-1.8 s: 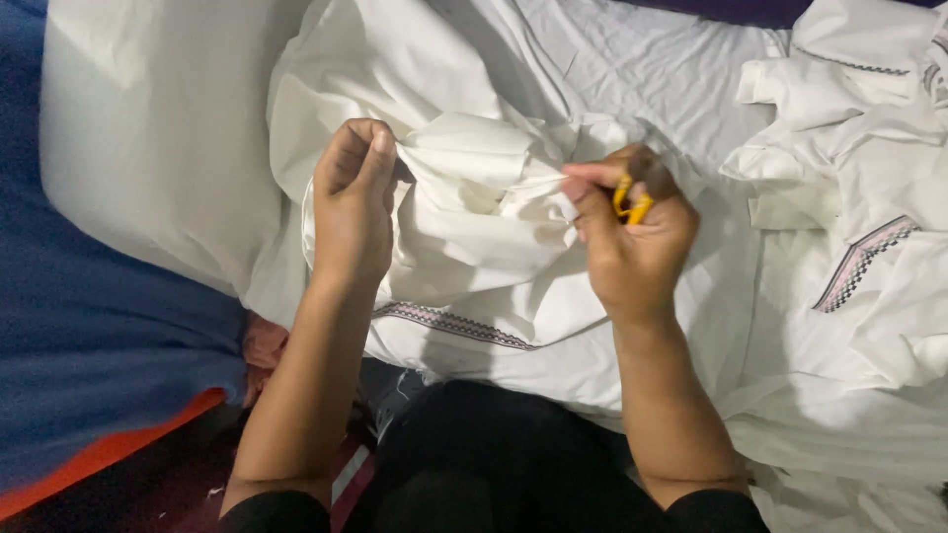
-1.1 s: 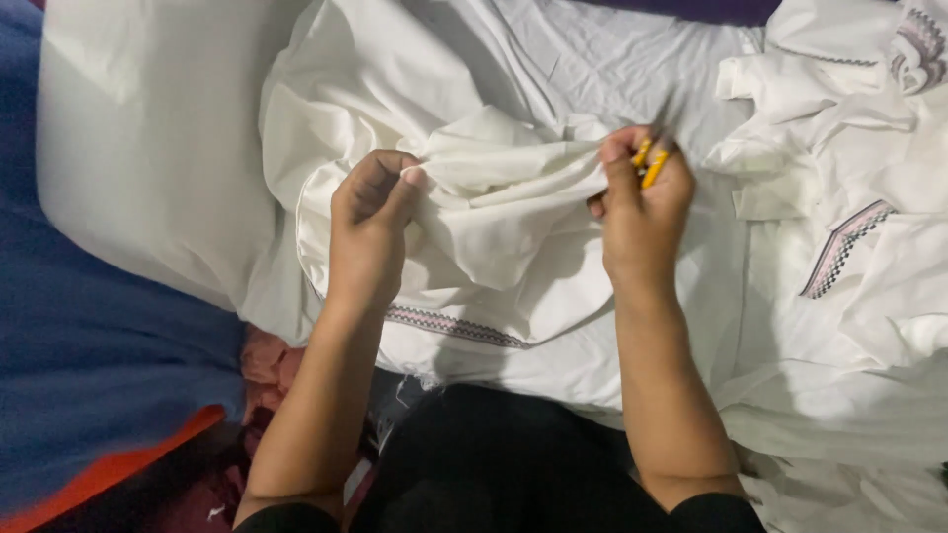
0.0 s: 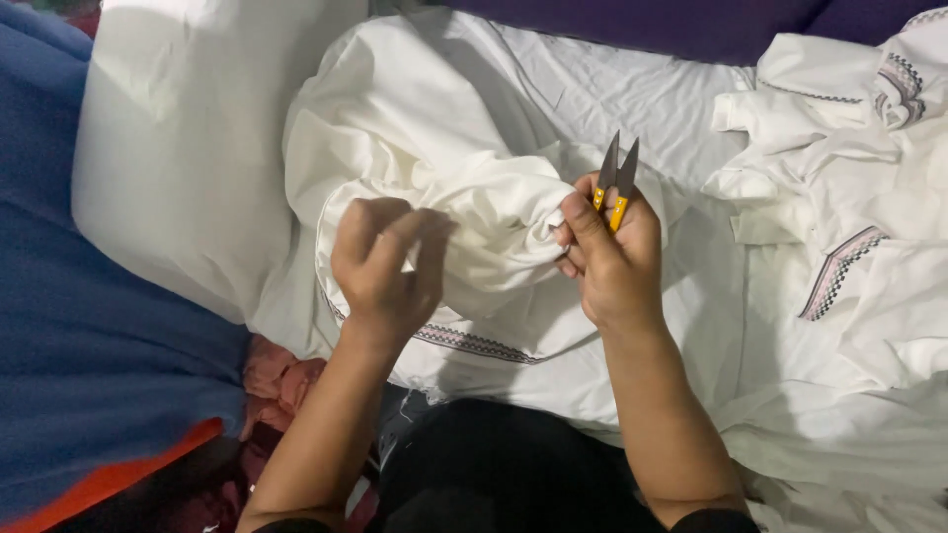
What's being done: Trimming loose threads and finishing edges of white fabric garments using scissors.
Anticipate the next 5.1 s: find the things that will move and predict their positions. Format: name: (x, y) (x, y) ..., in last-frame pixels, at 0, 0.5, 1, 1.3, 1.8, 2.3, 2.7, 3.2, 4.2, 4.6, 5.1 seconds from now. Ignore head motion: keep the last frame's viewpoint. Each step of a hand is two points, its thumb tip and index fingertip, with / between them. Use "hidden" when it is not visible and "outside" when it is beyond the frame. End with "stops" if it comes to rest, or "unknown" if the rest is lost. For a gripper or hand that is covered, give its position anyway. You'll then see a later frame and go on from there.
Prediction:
white garment with patterned trim: (459, 200) (455, 194) (465, 194) (461, 197) (468, 201) (488, 100) (461, 169) stops
yellow-handled thread snips: (615, 185) (572, 248) (654, 195) (608, 280) (646, 172) (856, 62) (588, 209) (614, 279) (592, 226) (569, 244) (561, 239)
left hand: (444, 216)/(443, 212) (504, 215)/(494, 221) (444, 211)/(432, 219) (459, 226)/(446, 233) (441, 244)/(413, 234) (356, 40)/(346, 11) (503, 247)/(481, 234) (455, 210)/(463, 217) (515, 241)/(508, 244) (455, 223)/(463, 235) (469, 274)/(469, 281)
right hand: (575, 194)/(575, 195) (505, 238)/(553, 216) (598, 195)/(604, 198) (552, 239)/(571, 234) (589, 181)/(591, 183) (790, 36)/(798, 54) (548, 212)/(552, 219) (562, 245)/(587, 253) (560, 231)/(554, 246) (527, 257)/(535, 248) (523, 237)/(526, 234)

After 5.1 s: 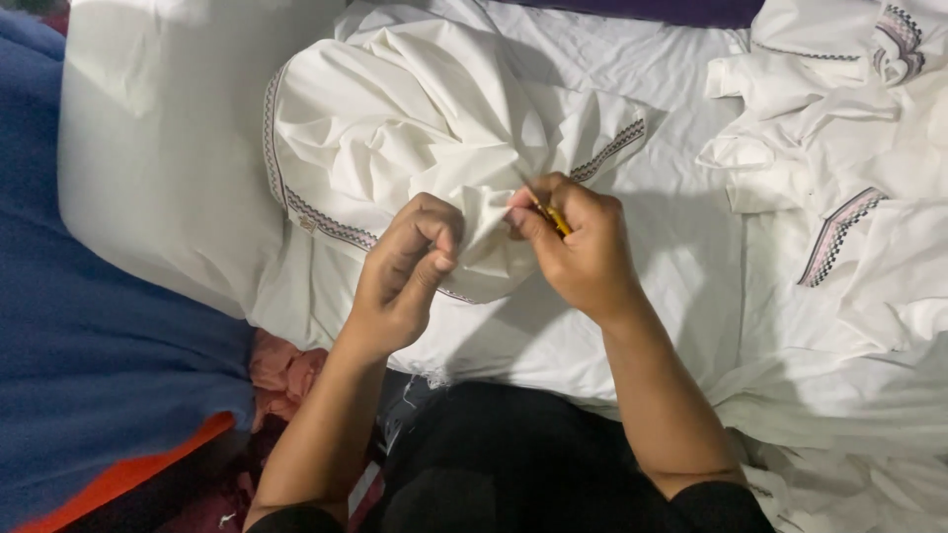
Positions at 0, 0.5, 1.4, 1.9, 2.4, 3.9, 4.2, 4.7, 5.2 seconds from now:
yellow-handled thread snips: (548, 210) (536, 183) (564, 207) (590, 200) (581, 227) (587, 206) (604, 202) (579, 218) (596, 233)
left hand: (453, 249)/(456, 257) (489, 240)/(478, 225) (482, 257)/(500, 264) (524, 250)/(501, 210) (482, 206)/(487, 226) (433, 206)/(455, 209) (452, 222)/(453, 199) (442, 236)/(441, 231) (446, 199)/(436, 192)
right hand: (509, 211)/(512, 207) (496, 198)/(503, 211) (516, 221)/(538, 212) (557, 234)/(555, 223) (532, 237)/(561, 231) (568, 201)/(553, 220) (584, 201)/(576, 218) (562, 196)/(556, 218) (547, 242)/(562, 207)

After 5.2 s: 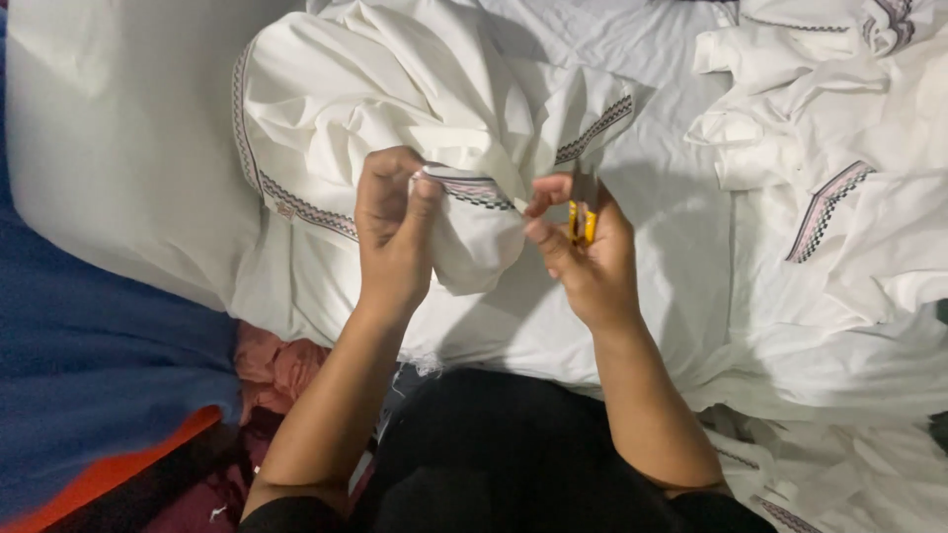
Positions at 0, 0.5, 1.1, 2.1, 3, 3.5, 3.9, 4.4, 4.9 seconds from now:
white garment with patterned trim: (422, 126) (420, 123) (416, 120) (419, 85) (433, 120) (427, 135) (419, 141) (424, 117) (431, 129)
yellow-handled thread snips: (582, 210) (599, 237) (571, 197) (537, 184) (568, 192) (572, 178) (574, 185) (535, 191) (549, 164)
left hand: (424, 177)/(414, 170) (477, 205)/(473, 176) (433, 261)/(418, 199) (505, 198)/(455, 145) (452, 188)/(448, 176) (491, 197)/(494, 178) (466, 194)/(471, 203) (488, 198)/(485, 199) (497, 190)/(496, 161)
right hand: (531, 221)/(547, 184) (559, 211)/(587, 211) (539, 189)/(537, 209) (505, 192)/(519, 166) (547, 190)/(547, 188) (526, 187)/(540, 182) (543, 177)/(550, 179) (508, 187)/(508, 200) (539, 174)/(524, 180)

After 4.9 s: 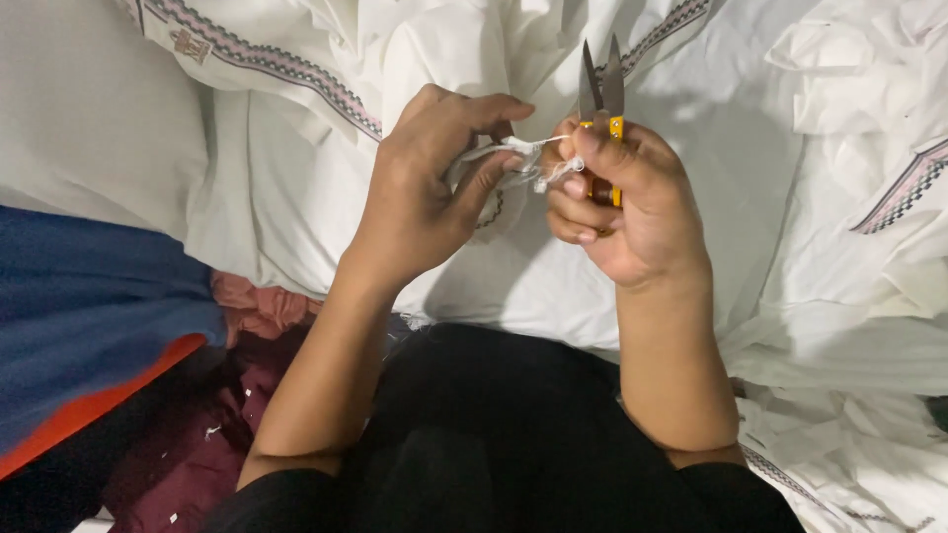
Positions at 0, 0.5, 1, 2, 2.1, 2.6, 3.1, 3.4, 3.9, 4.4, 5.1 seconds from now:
white garment with patterned trim: (430, 52) (410, 58) (417, 87) (427, 72) (430, 76) (429, 99) (424, 87) (423, 77) (419, 60) (415, 73) (412, 94)
yellow-handled thread snips: (601, 121) (589, 120) (597, 198) (517, 239) (517, 240) (513, 272) (506, 272) (507, 268) (505, 260) (565, 259) (504, 263)
left hand: (521, 153)/(524, 111) (499, 145)/(508, 145) (478, 161)/(474, 158) (483, 163)/(483, 178) (487, 168)/(484, 182) (477, 194)/(472, 218) (470, 194)/(472, 210) (473, 197)/(472, 213) (471, 194)/(473, 210) (448, 205)/(452, 213) (310, 257)/(327, 257)
right hand: (586, 136)/(561, 140) (548, 150)/(539, 174) (627, 192)/(546, 197) (535, 220)/(488, 245) (535, 221)/(488, 247) (533, 259)/(489, 279) (524, 261)/(481, 275) (520, 257)/(480, 271) (515, 254)/(487, 278) (584, 250)/(540, 245) (447, 276)/(480, 204)

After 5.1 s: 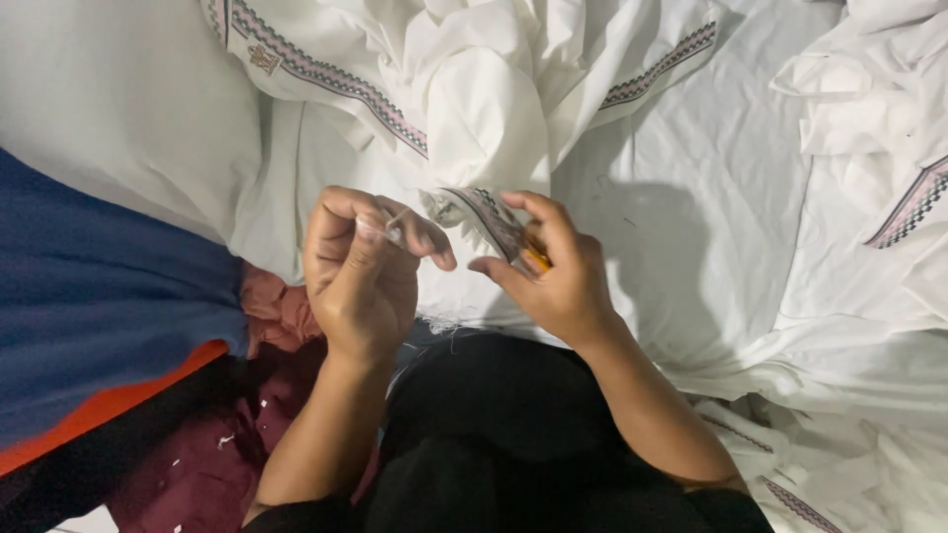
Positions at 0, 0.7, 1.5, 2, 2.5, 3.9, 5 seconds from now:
white garment with patterned trim: (462, 74) (455, 77) (447, 51) (463, 47) (473, 47) stops
yellow-handled thread snips: (530, 249) (558, 190) (522, 255) (545, 245) (559, 231) (650, 198) (643, 191)
left hand: (363, 214)/(376, 219) (474, 232)/(473, 225) (468, 172)/(473, 176) (524, 177)/(526, 182) (552, 174)/(553, 185) (582, 194)/(576, 174) (575, 175)/(575, 176)
right hand: (476, 261)/(510, 192) (534, 181)/(534, 179) (535, 243)/(493, 249) (559, 230)/(515, 240) (570, 230)/(537, 241) (603, 188)/(617, 172) (603, 185)/(596, 193)

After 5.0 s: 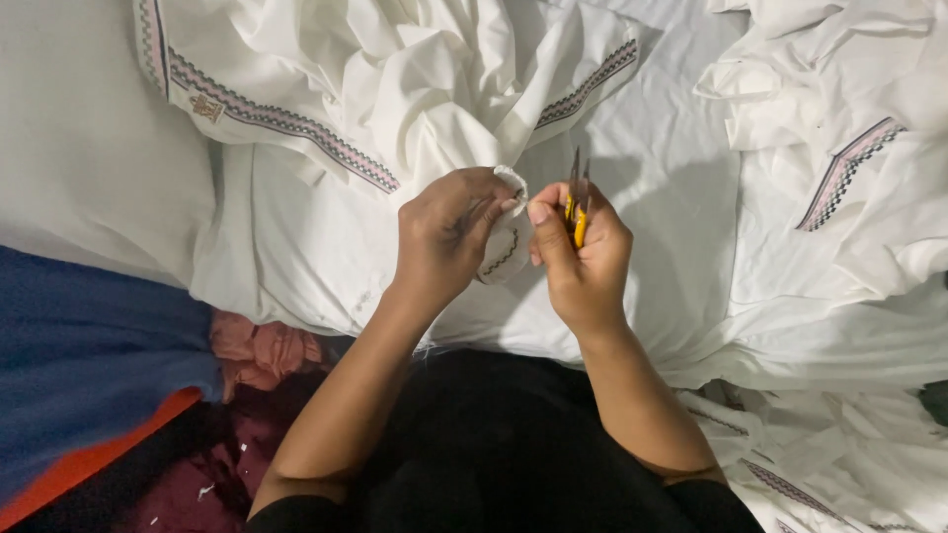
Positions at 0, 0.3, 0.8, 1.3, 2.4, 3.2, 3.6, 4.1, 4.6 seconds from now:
yellow-handled thread snips: (576, 204) (575, 215) (589, 249) (575, 201) (582, 207) (556, 219) (543, 275) (532, 274) (549, 277)
left hand: (512, 195)/(512, 196) (516, 192)/(515, 196) (483, 183)/(485, 179) (498, 208)/(476, 169) (482, 202)/(466, 172) (493, 211)/(494, 209) (508, 205)/(512, 205) (515, 207)/(515, 215) (499, 206)/(501, 222)
right hand: (539, 202)/(535, 210) (536, 213)/(534, 218) (559, 250)/(560, 250) (543, 179)/(543, 186) (544, 203)/(550, 201) (521, 217)/(525, 210) (555, 266)/(516, 263) (543, 260)/(509, 274) (560, 265)/(527, 274)

